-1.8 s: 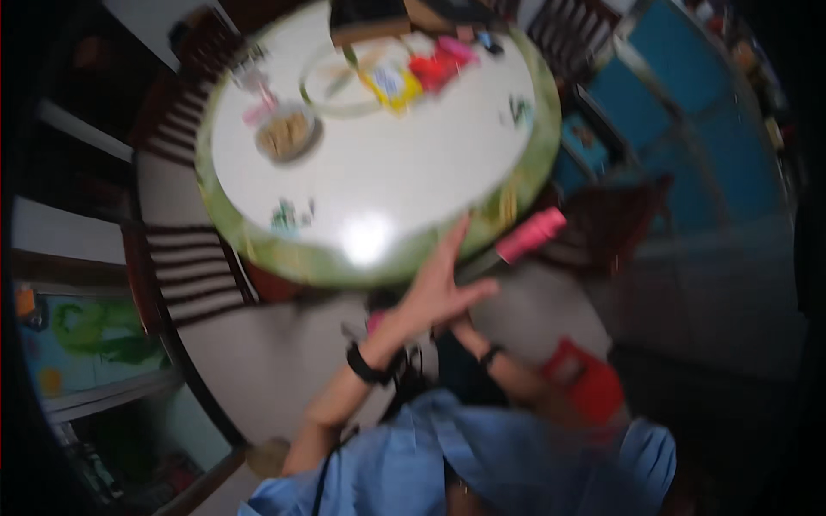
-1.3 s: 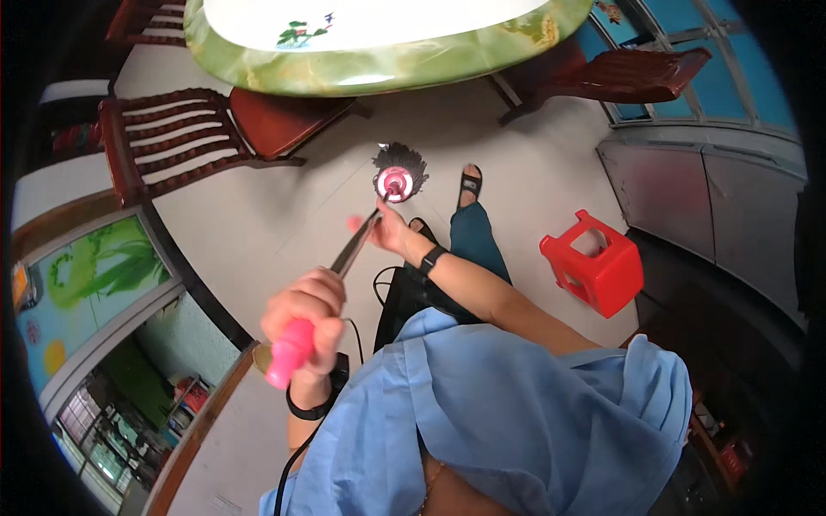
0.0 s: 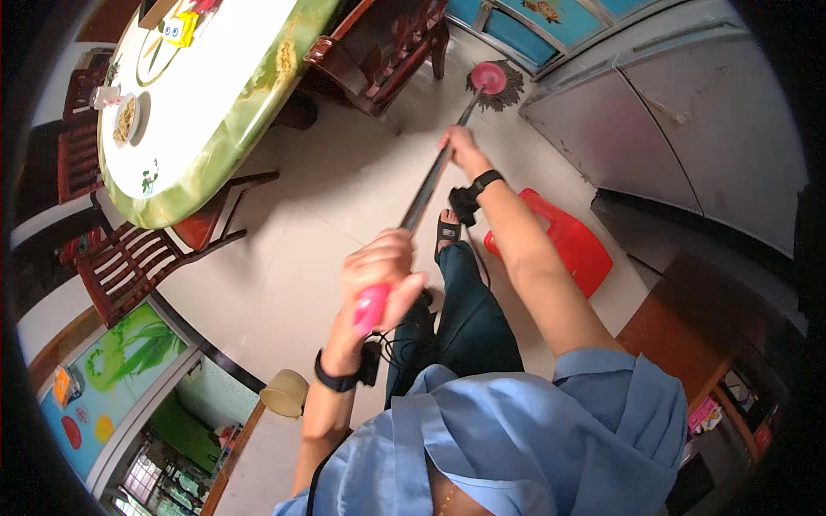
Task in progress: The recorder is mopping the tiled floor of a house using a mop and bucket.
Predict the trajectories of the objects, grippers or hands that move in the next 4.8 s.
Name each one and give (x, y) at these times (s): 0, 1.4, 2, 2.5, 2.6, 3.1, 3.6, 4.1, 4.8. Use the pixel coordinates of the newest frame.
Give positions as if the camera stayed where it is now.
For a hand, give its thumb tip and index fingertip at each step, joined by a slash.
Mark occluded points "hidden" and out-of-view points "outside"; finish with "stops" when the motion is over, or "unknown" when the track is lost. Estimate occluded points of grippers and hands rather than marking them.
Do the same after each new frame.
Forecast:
pink-handled spin mop: (441, 160) (376, 339) (298, 435) (298, 395) (292, 406) (297, 455) (352, 438) (316, 452) (309, 472)
left hand: (426, 273)/(400, 285) (326, 454)/(315, 451) outside (279, 488)/(280, 491) (279, 498)/(280, 502) outside outside outside outside
right hand: (447, 128)/(442, 134) (397, 280)/(399, 283) (311, 370)/(313, 373) (319, 327)/(318, 328) (312, 345)/(311, 345) (297, 386)/(296, 383) (372, 352)/(375, 351) (324, 400)/(324, 398) (317, 401)/(318, 402)

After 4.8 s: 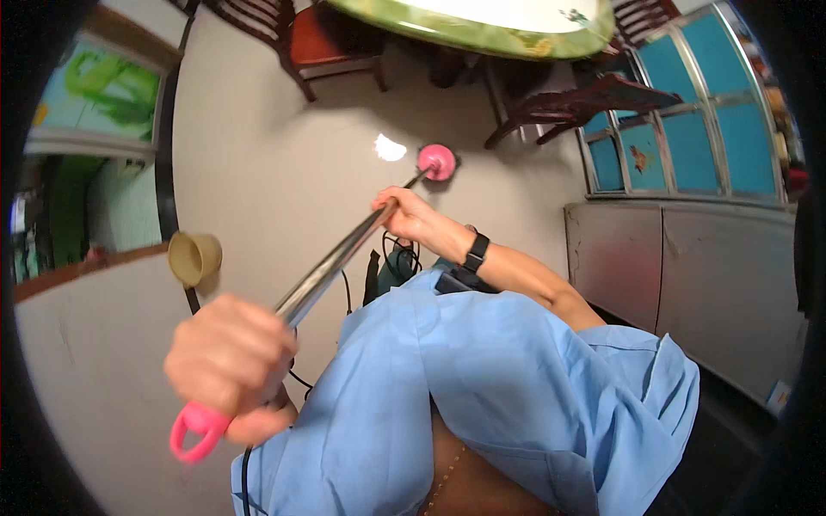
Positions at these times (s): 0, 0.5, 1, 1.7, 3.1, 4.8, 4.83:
pink-handled spin mop: (376, 221) (623, 172) (654, 185) (661, 209) (653, 178) (640, 166) (637, 170)
dark wooden slat-back chair: (568, 103) (568, 103) (610, 75) (585, 84) (504, 99) (479, 84) (479, 84)
left hand: (294, 432)/(236, 390) (649, 82)/(647, 35) (661, 61)/(642, 61) (643, 79)/(628, 74) (570, 94)/(579, 67) (684, 156)/(678, 156) (683, 159)/(677, 158)
right hand: (383, 195)/(385, 195) (617, 166)/(621, 171) (647, 174)/(652, 175) (651, 189)/(658, 192) (647, 162)/(650, 165) (607, 165)/(606, 167) (604, 168)/(603, 170)

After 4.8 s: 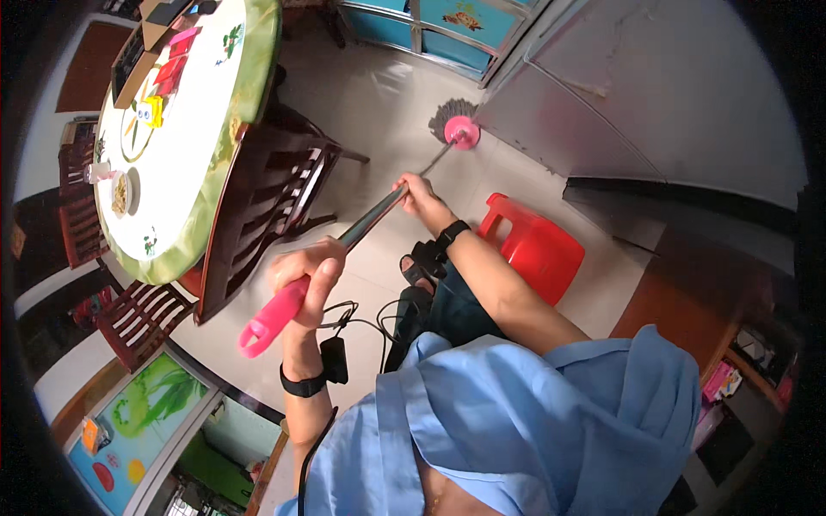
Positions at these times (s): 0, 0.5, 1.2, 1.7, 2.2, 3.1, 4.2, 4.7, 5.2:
pink-handled spin mop: (388, 203) (406, 359) (398, 371) (388, 458) (382, 466) (378, 490) (396, 430) (265, 347) (221, 211)
red plastic stool: (536, 248) (536, 248) (536, 248) (536, 248) (536, 248) (536, 248) (502, 216) (417, 106) (359, 55)
left hand: (332, 261)/(323, 280) (384, 507)/(366, 485) (384, 476)/(378, 476) outside outside outside (406, 453)/(395, 466) (284, 383)/(281, 403) (221, 210)/(224, 232)
right hand: (400, 173)/(400, 178) (406, 288)/(406, 293) (396, 325)/(398, 327) (372, 410)/(376, 413) (384, 415)/(385, 417) (435, 358)/(432, 355) (502, 222)/(506, 218) (387, 95)/(389, 93) (314, 35)/(312, 34)

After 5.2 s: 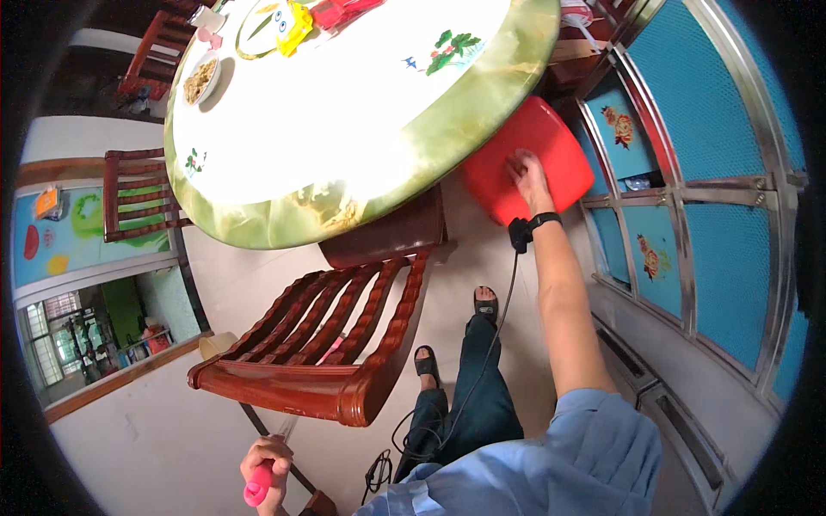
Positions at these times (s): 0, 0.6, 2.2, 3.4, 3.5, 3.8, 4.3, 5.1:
pink-handled spin mop: (284, 430) (243, 502) outside (365, 514) (371, 512) outside (401, 515) outside
red plastic stool: (529, 161) (444, 345) stops
left hand: (290, 460)/(283, 461) outside/(246, 515) outside outside outside outside outside outside
right hand: (521, 155)/(520, 148) (451, 364)/(447, 362) (376, 472)/(382, 475) (383, 465)/(381, 467) (391, 464)/(389, 466) (426, 472)/(425, 476) (432, 475)/(431, 478) (300, 478)/(303, 483)

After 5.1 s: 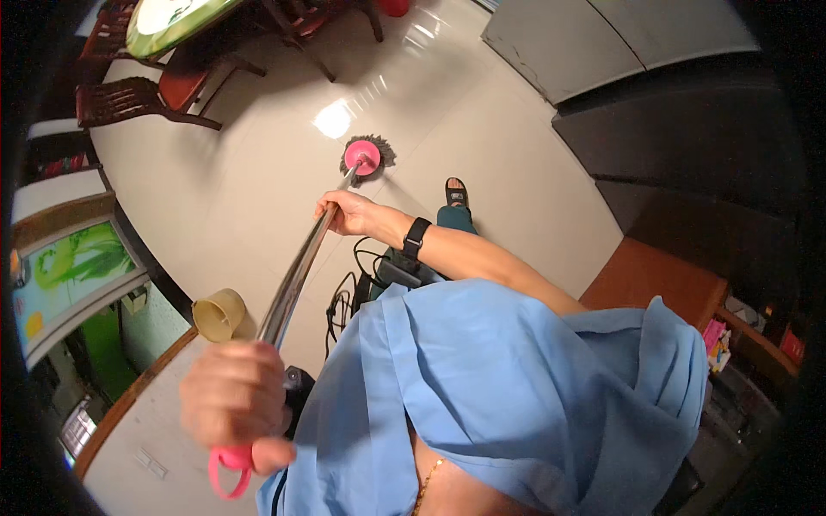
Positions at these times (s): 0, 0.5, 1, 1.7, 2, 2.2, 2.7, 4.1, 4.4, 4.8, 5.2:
pink-handled spin mop: (321, 226) (350, 160) (343, 127) (308, 137) (430, 57) (484, 56) (486, 102) (419, 344) (369, 368) (293, 391) (380, 399)
left hand: (289, 444)/(261, 414) (290, 371)/(260, 341) (293, 177)/(274, 210) (141, 468)/(136, 400) (331, 42)/(310, 73) (464, 23)/(447, 28) (455, 82)/(439, 93) (388, 439)/(367, 435) (342, 462)/(330, 462) (287, 487)/(281, 482) (359, 508)/(342, 494)
right hand: (321, 200)/(329, 202) (374, 125)/(375, 130) (355, 136)/(357, 134) (325, 160)/(328, 164) (433, 76)/(434, 79) (485, 69)/(487, 72) (477, 115)/(478, 113) (442, 280)/(444, 285) (374, 311)/(373, 310) (288, 340)/(288, 339) (367, 340)/(370, 344)

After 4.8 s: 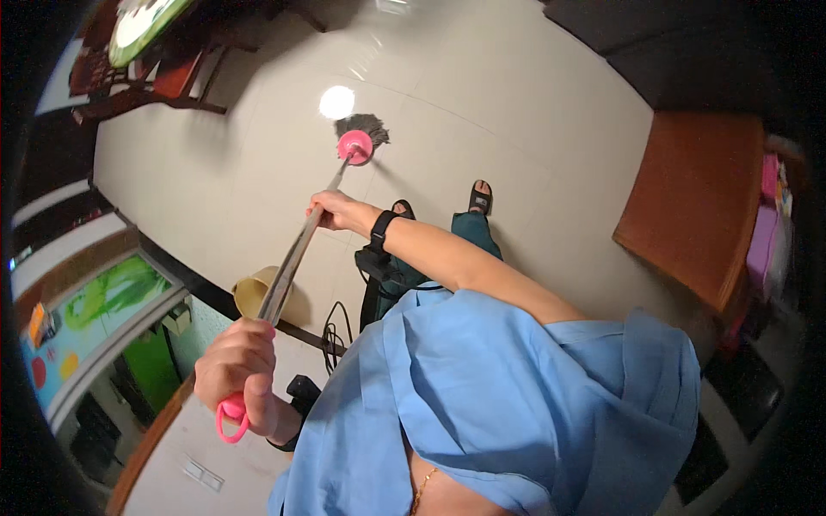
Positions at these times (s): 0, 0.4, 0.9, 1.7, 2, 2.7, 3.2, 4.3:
pink-handled spin mop: (310, 226) (457, 179) (556, 192) (435, 171) (503, 146) (548, 196) (492, 170) (560, 178)
left hand: (259, 380)/(257, 383) (485, 362)/(409, 342) (598, 247)/(564, 241) (514, 382)/(453, 353) (560, 282)/(512, 258) (607, 241)/(561, 224) (641, 373)/(594, 353) (663, 276)/(631, 259)
right hand: (311, 205)/(311, 204) (419, 165)/(425, 168) (537, 175)/(537, 179) (388, 146)/(385, 150) (456, 124)/(455, 127) (514, 179)/(514, 184) (431, 138)/(431, 141) (517, 158)/(519, 163)

